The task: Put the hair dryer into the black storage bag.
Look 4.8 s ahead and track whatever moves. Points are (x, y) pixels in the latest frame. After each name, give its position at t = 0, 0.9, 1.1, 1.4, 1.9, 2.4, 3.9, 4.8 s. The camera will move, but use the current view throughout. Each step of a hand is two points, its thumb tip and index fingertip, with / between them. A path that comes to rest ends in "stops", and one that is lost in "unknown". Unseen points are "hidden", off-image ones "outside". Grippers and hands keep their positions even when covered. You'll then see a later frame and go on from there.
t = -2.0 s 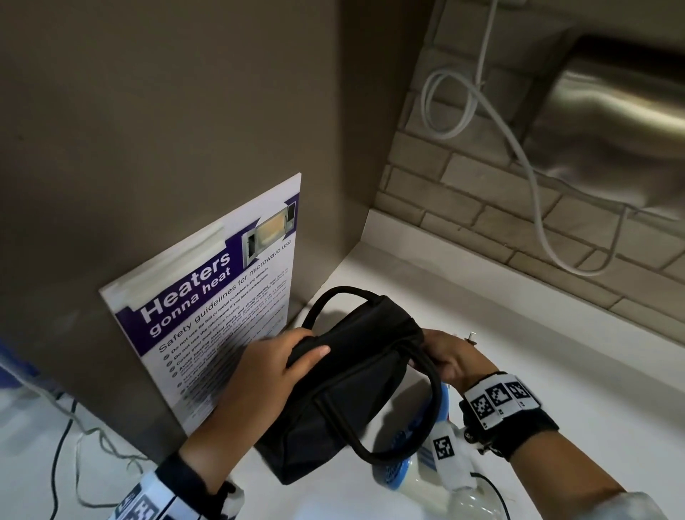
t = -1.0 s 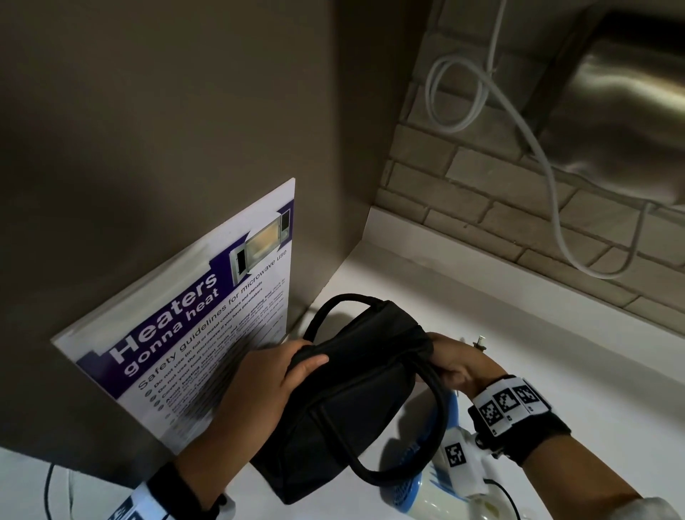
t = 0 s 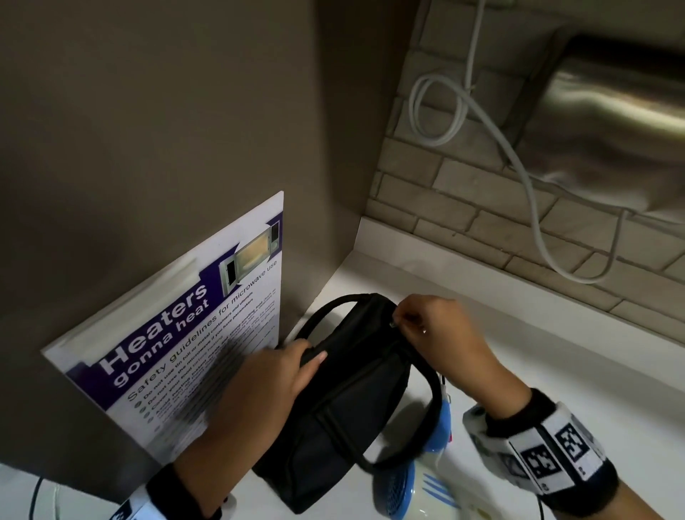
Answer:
black zippered storage bag: (338, 399) (335, 401) (344, 385) (350, 374) (337, 396) (344, 398) (362, 395) (362, 395)
white and blue hair dryer: (430, 486) (430, 486) (430, 486) (430, 486) (430, 486) (430, 486) (449, 505) (512, 441)
left hand: (325, 358)/(318, 352) (330, 329)/(322, 361) (338, 325)/(308, 359) (338, 326)/(304, 354) (338, 345)/(349, 318) (306, 320)/(313, 301) outside/(447, 513) (547, 470)/(584, 395)
right hand: (404, 316)/(396, 318) (327, 376)/(329, 379) (301, 426)/(307, 437) (278, 452)/(298, 480) (377, 424)/(353, 406) (424, 455)/(384, 436) (466, 388)/(452, 371) (567, 474)/(517, 390)

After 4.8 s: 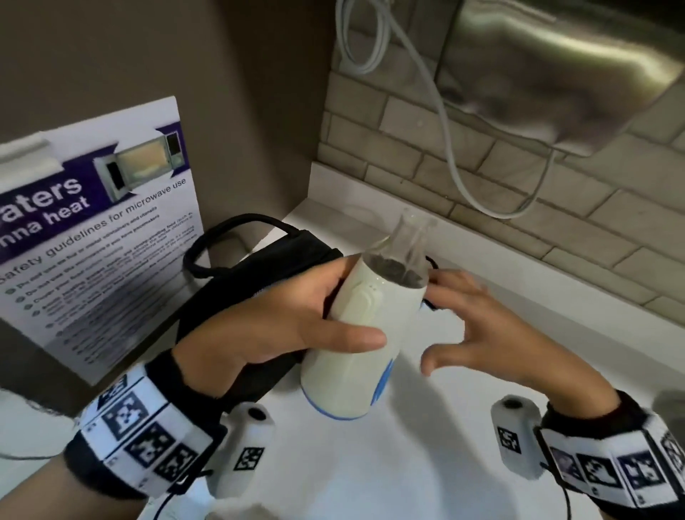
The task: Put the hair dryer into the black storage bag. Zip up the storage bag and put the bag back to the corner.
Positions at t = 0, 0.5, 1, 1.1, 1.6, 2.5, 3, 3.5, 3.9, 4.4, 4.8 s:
black zippered storage bag: (257, 300) (257, 300) (257, 300) (230, 307) (250, 339) (246, 336) (245, 335) (247, 336) (245, 315) stops
white and blue hair dryer: (366, 327) (281, 289) (231, 246) (209, 298) (197, 349) (216, 325) (215, 327) (177, 266) stops
left hand: (385, 346)/(421, 279) (309, 302)/(350, 222) (258, 272)/(249, 252) (236, 252)/(245, 236) (228, 257)/(246, 236) (229, 266)/(240, 245) (225, 263)/(241, 242) (204, 315)/(213, 243) (187, 281)/(197, 234) (234, 245)/(233, 232) (217, 280)/(226, 240)
right hand: (419, 360)/(395, 296) (354, 321)/(364, 295) (328, 242)/(342, 228) (318, 242)/(311, 242) (288, 325)/(274, 327) (274, 332)/(255, 316) (258, 329)/(253, 328) (271, 301)/(299, 315) (308, 260)/(300, 273) (277, 263)/(289, 248) (274, 269)/(288, 242)

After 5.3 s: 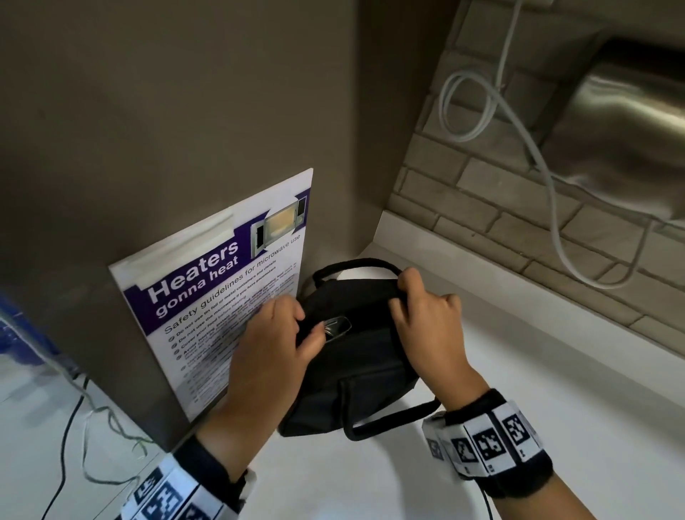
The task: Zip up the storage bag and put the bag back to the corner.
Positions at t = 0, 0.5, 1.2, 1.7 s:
black zippered storage bag: (351, 357) (351, 353) (373, 362) (383, 362)
left hand: (327, 326)/(311, 323) (290, 336)/(288, 352) (296, 369)/(297, 381) (317, 341)/(320, 360)
right hand: (394, 298)/(398, 292) (355, 310)/(356, 281) (325, 344)/(333, 307) (328, 347)/(330, 354)

